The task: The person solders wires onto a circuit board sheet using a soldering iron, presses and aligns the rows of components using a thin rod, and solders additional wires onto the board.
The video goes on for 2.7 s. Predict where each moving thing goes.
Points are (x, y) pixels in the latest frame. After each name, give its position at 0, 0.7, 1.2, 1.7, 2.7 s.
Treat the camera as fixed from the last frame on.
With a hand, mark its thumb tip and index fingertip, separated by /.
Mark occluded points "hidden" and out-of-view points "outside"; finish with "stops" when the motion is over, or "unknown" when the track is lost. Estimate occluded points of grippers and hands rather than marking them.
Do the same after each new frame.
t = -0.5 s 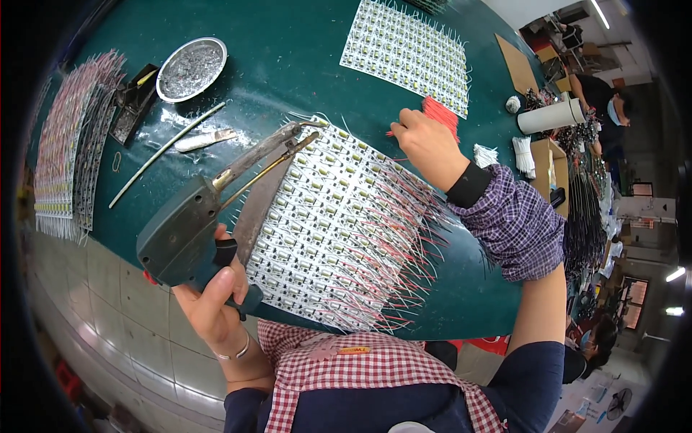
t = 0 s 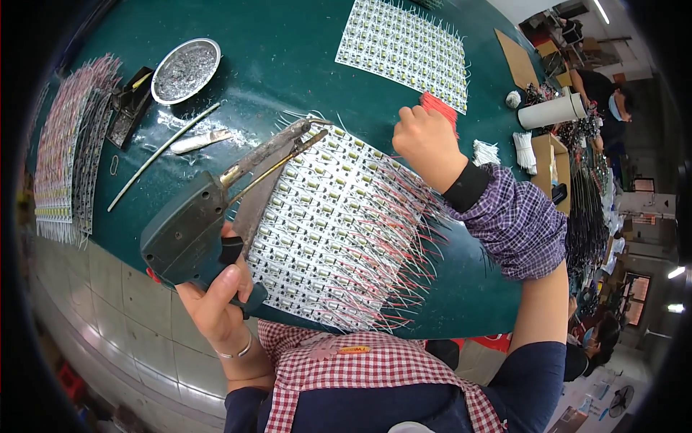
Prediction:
dark green soldering gun: (195, 221) (258, 206) (311, 199) (320, 196) (290, 208)
left hand: (231, 269)/(212, 216) (291, 248)/(268, 211) (322, 229)/(309, 211) (326, 222)/(317, 214) (310, 235)/(295, 221)
right hand: (407, 142)/(408, 139) (388, 160)/(380, 148) (381, 166)/(375, 150) (382, 168)/(375, 148) (385, 171)/(379, 151)

